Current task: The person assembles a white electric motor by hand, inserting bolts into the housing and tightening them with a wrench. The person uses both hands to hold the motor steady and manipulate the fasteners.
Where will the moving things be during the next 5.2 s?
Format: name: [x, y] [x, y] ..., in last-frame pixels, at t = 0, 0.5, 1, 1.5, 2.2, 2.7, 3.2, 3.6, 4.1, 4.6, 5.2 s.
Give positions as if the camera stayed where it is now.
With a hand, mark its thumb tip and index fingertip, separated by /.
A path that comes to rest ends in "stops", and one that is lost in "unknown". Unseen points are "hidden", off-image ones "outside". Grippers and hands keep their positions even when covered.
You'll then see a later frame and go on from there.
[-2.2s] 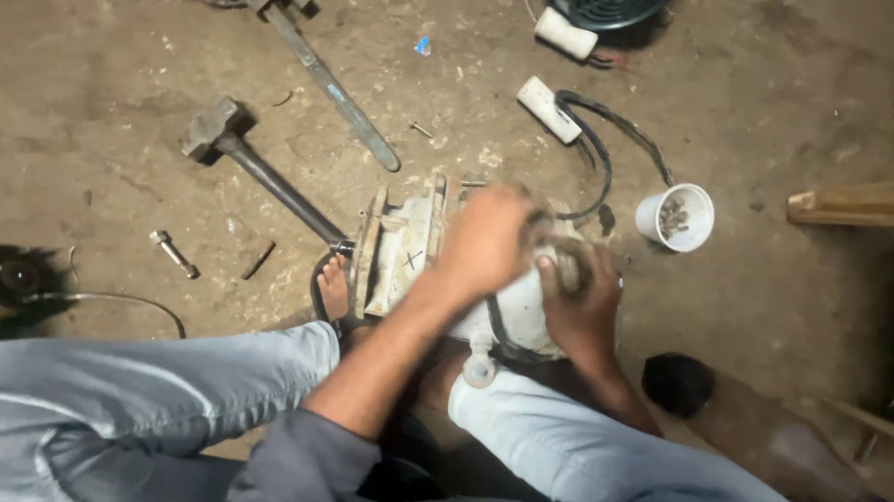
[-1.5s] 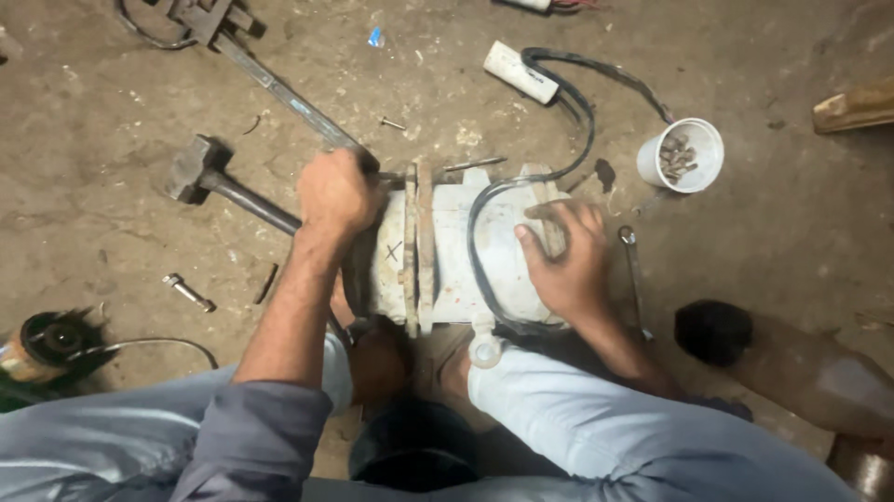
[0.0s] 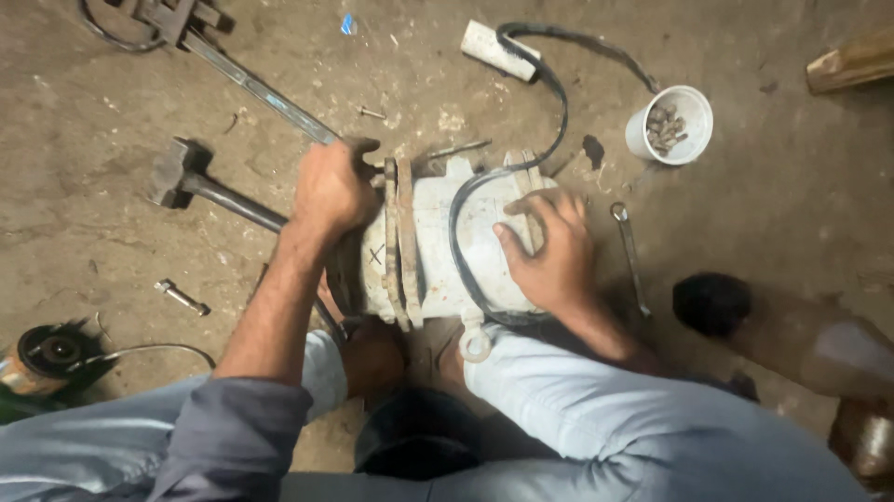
left hand: [365, 180]/[373, 147] [365, 184]/[366, 167] [361, 175]/[360, 166] [375, 172]/[373, 153] [391, 156]/[390, 150] [396, 154]/[399, 140] [393, 169]/[388, 156] [384, 164]/[381, 158] [380, 172]/[379, 163] [365, 177]/[370, 169] [349, 177]/[356, 167]
right hand: [500, 228]/[513, 212] [500, 226]/[514, 210] [500, 227]/[512, 210] [504, 225]/[515, 209] [520, 221]/[530, 204] [526, 215]/[536, 199] [520, 220]/[530, 204] [515, 224]/[525, 207] [513, 225]/[523, 209] [501, 232]/[515, 214] [491, 235]/[506, 217]

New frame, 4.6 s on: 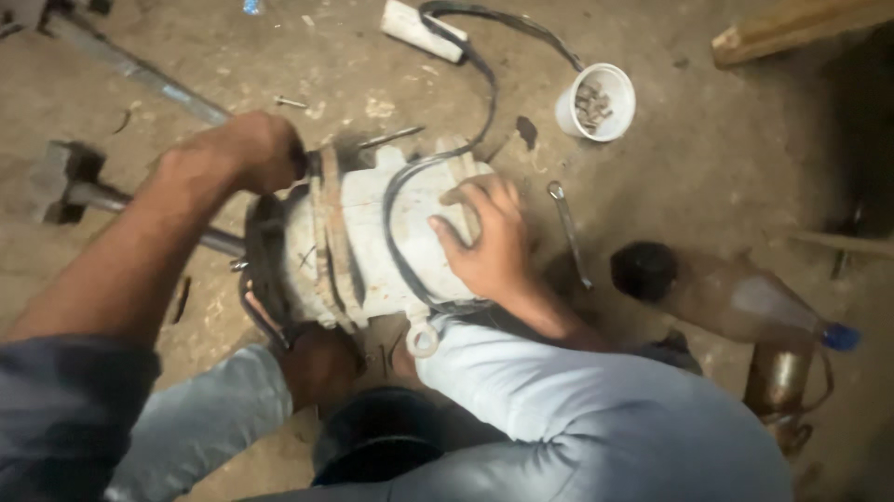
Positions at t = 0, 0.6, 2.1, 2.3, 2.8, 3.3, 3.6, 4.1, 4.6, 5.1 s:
steel hex bolt: [302, 163] [295, 163] [290, 168] [289, 164] [284, 170] [290, 169] [290, 169] [292, 164] stops
left hand: [288, 173]/[293, 163] [269, 174]/[277, 163] [271, 177]/[278, 169] [266, 177]/[270, 162] [268, 176]/[275, 179] [273, 180]/[282, 170] [270, 175]/[279, 175] [274, 173]/[280, 166] [267, 173]/[277, 172] [266, 153]/[267, 145]
right hand: [436, 220]/[448, 201] [426, 225]/[439, 204] [420, 232]/[435, 210] [419, 227]/[433, 204] [420, 238]/[434, 214] [422, 234]/[436, 210] [424, 235]/[438, 211] [423, 222]/[437, 201] [426, 229]/[439, 208] [430, 225]/[442, 207]

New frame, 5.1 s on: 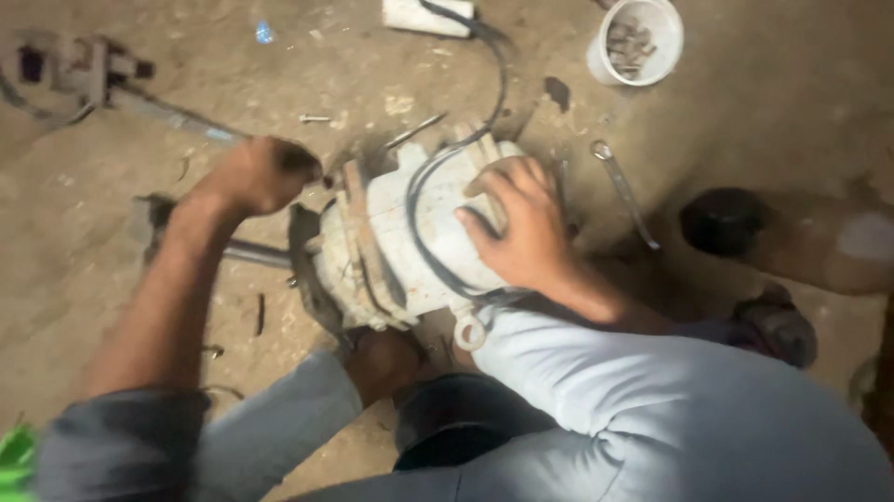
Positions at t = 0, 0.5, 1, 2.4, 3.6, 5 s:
open-ended steel wrench: hidden hidden hidden outside [382, 113] [337, 121]
steel hex bolt: [328, 180] [328, 180] [328, 180] [328, 180] [376, 163] [328, 174]
left hand: [306, 169]/[307, 161] [412, 218]/[366, 202] [399, 215]/[382, 201] [409, 208]/[391, 196] [411, 226]/[395, 213] [380, 228]/[372, 217]
right hand: [465, 214]/[474, 194] [473, 195]/[482, 179] [605, 147]/[618, 149] outside [326, 8]/[335, 59] [267, 30]/[315, 79]

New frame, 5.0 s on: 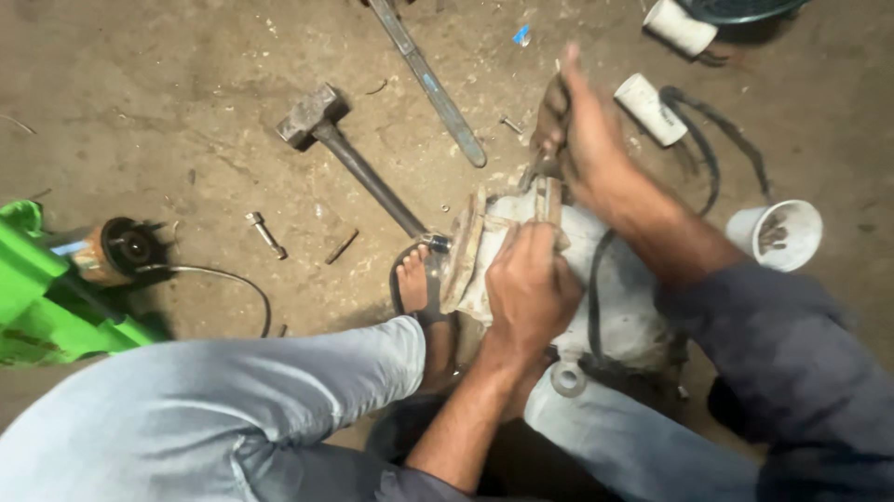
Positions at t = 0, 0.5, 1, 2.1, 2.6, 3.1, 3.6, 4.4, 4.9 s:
open-ended steel wrench: [543, 142] [572, 115] [544, 136] [559, 126] [553, 132] [550, 152] [574, 109] [544, 134] [532, 124]
left hand: [555, 255]/[559, 243] [563, 277]/[550, 258] [558, 283]/[556, 265] [558, 281]/[555, 264] [556, 280]/[554, 262] [561, 262]/[552, 243] [556, 270]/[550, 254] [548, 283]/[549, 266] [547, 280]/[544, 260]
right hand: [572, 48]/[565, 104] outside/[598, 46] [572, 32]/[549, 76] [629, 17]/[596, 64] [586, 24]/[569, 73] [541, 155]/[543, 148] [576, 90]/[568, 102] [552, 102]/[544, 118] [526, 107]/[524, 123]

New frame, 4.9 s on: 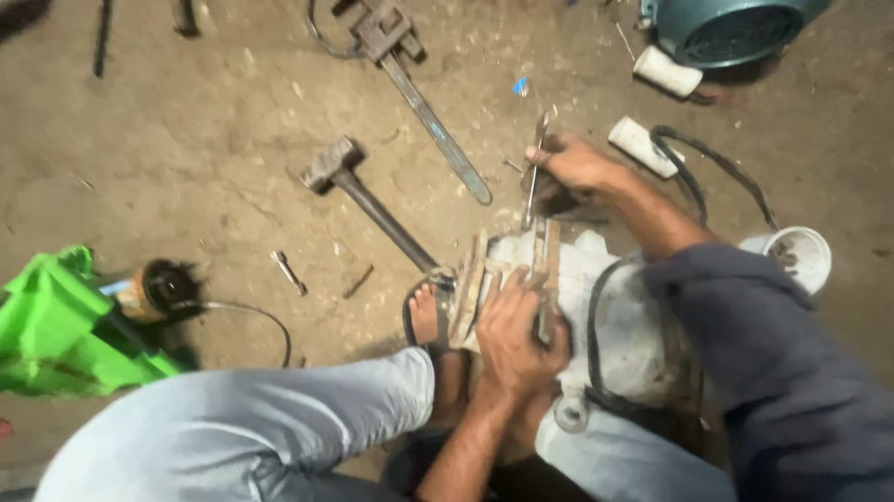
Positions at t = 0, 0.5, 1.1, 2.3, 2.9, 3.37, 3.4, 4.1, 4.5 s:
open-ended steel wrench: [535, 167] [556, 220] [558, 168] [562, 169] [545, 192] [548, 167] [549, 164] [557, 171] [531, 188]
right hand: [528, 152]/[528, 166] [554, 231]/[550, 215] [562, 146]/[557, 159] [568, 141]/[559, 156] [540, 202]/[540, 199] [546, 170]/[546, 173] [548, 157]/[547, 164] [562, 142]/[555, 158] [527, 159]/[525, 176]

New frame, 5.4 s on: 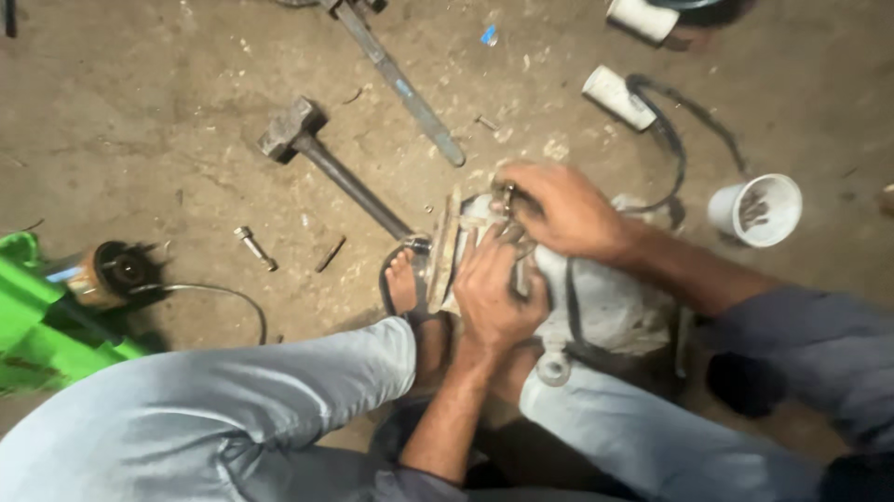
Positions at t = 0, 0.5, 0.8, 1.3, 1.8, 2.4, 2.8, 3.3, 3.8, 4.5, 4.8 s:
open-ended steel wrench: [506, 199] [545, 91] [526, 120] [517, 136] [526, 171] [530, 123] [511, 149] [526, 199] [545, 111] [511, 128] [515, 118]
steel hex bolt: [497, 205] [501, 178] [504, 180] [506, 183] [497, 182] [506, 183] [508, 187] [503, 186] stops
right hand: [512, 195]/[498, 170] [540, 67]/[535, 82] [529, 94]/[525, 111] [508, 108]/[505, 123] [535, 169]/[524, 154] [532, 98]/[528, 111] [507, 123]/[503, 138] [530, 214]/[513, 184] [548, 84]/[541, 95] [506, 111]/[503, 125] [513, 99]/[513, 105]

